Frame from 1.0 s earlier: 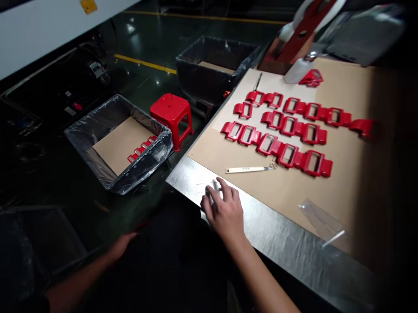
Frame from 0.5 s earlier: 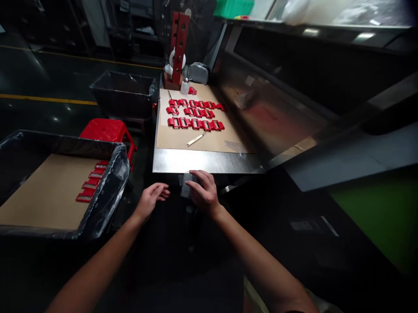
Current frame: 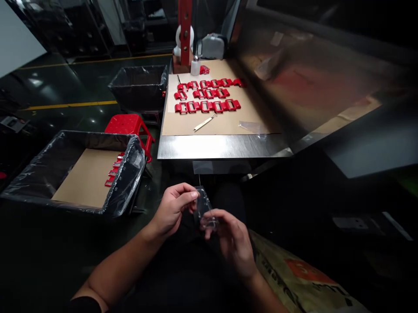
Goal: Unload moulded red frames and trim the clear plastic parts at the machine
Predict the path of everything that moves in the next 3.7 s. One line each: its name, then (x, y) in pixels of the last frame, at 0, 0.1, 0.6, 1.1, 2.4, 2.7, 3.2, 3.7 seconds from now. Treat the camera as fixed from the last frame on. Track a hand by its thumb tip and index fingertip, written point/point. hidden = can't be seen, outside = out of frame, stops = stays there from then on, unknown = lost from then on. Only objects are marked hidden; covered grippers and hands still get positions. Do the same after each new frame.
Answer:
small clear plastic window piece: (204, 207) (216, 208) (222, 212) (219, 209) (228, 214) (226, 220) stops
left hand: (198, 193)/(196, 197) (207, 194)/(206, 195) (216, 197)/(217, 192) (213, 194)/(210, 199) (239, 261)/(241, 268) (235, 268)/(231, 270) (229, 265)/(233, 261) (228, 264)/(231, 260)
right hand: (229, 214)/(207, 211) (224, 210)/(204, 228) (231, 221)/(230, 234) (224, 224)/(225, 233) (231, 220)/(236, 233) (229, 225)/(235, 239) (231, 228)/(235, 242) (230, 232)/(231, 241)

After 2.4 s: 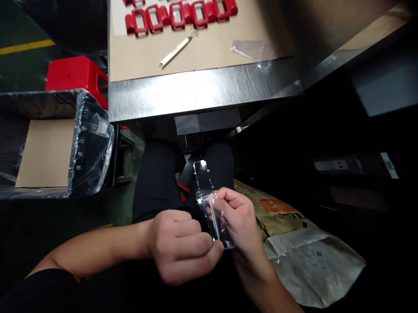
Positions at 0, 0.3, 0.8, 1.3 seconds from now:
small clear plastic window piece: (206, 187) (203, 194) stops
left hand: (213, 251)/(216, 255) (208, 256)/(204, 256) (202, 248)/(207, 245) (201, 249)/(204, 245)
right hand: (209, 194)/(215, 208) (206, 200)/(213, 215) (209, 202)/(213, 216) (208, 206)/(209, 215)

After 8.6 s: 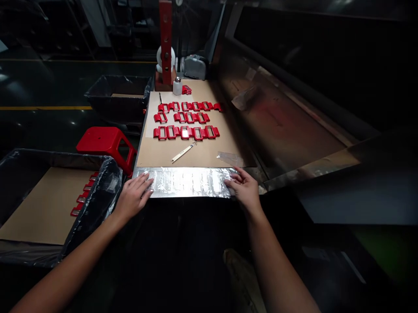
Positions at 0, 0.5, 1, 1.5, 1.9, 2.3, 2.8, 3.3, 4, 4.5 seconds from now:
long film strip of clear plastic parts: (188, 183) (173, 182) (166, 183) (161, 184) (156, 187) (157, 185) (183, 184) (181, 179) stops
cream utility knife: (182, 153) (182, 153) (189, 155) (201, 178) (157, 174) (199, 183) (235, 186) (230, 181) (225, 183) (229, 190)
left hand: (150, 191)/(154, 180) (137, 192)/(139, 184) (136, 194)/(137, 183) (133, 176)/(131, 175) (130, 175)/(129, 173) (130, 173)/(131, 166) (210, 186)/(214, 181) (218, 183)/(221, 176) (217, 183)/(220, 177) (217, 182)/(224, 175)
right hand: (225, 179)/(233, 166) (209, 164)/(206, 153) (188, 159)/(191, 154) (196, 186)/(197, 181) (148, 181)/(153, 178) (197, 185)/(194, 178) (235, 189)/(236, 179) (234, 187)/(233, 178) (230, 195)/(226, 182) (236, 203)/(231, 191)

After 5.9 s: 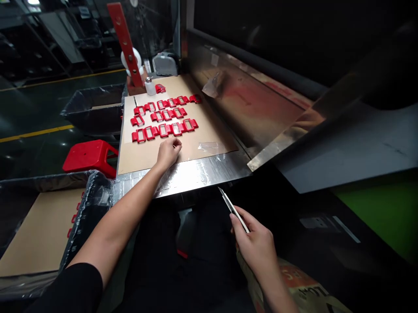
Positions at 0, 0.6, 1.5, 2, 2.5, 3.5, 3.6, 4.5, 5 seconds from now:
long film strip of clear plastic parts: (145, 183) (145, 183) (153, 184) (158, 184) (142, 187) (149, 184) (150, 184) (161, 183) (161, 183)
cream utility knife: (234, 210) (236, 216) outside (205, 181) (148, 174) (150, 172) (155, 171) (173, 166) (182, 163)
left hand: (178, 146)/(181, 145) (195, 151)/(198, 151) outside (120, 196)/(119, 187) (131, 199)/(129, 187) (129, 193)/(127, 185) (128, 192)/(127, 185) (135, 189)/(140, 177) (130, 191)/(134, 179)
right hand: (233, 215)/(232, 208) (234, 221)/(234, 215) outside (204, 187)/(205, 182) (154, 177)/(153, 174) (157, 171)/(154, 171) (165, 169)/(161, 170) (181, 164)/(179, 166) (191, 160)/(188, 164)

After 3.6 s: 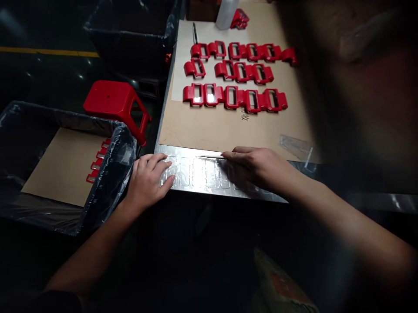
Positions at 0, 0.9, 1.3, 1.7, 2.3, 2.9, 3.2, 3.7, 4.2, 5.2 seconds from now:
long film strip of clear plastic parts: (202, 174) (214, 175) (212, 174) (212, 175) (219, 174) (212, 169) (212, 169) (212, 169) (212, 169) (225, 170)
cream utility knife: (214, 157) (245, 161) (260, 161) (282, 165) (358, 175) (302, 179) outside outside outside (175, 175)
left hand: (172, 174)/(171, 164) (183, 175)/(189, 159) (174, 175)/(182, 159) (172, 176)/(181, 159) (177, 174)/(183, 158) (188, 148)/(186, 133) outside unknown
right hand: (235, 162)/(222, 159) (265, 164)/(252, 164) (286, 165)/(268, 165) (311, 169)/(290, 167) (357, 191)/(346, 189) (298, 194)/(294, 192) outside/(317, 299) outside outside (177, 186)/(180, 170)

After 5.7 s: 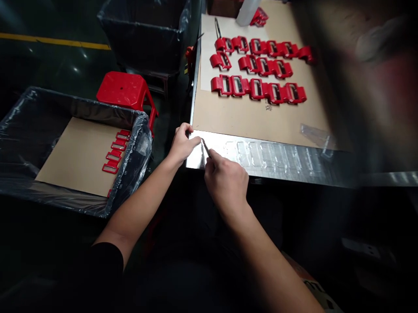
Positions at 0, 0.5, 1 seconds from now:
cream utility knife: (207, 150) (203, 153) (205, 166)
right hand: (214, 160)/(210, 152) (210, 168)/(205, 157) (214, 185)/(209, 172)

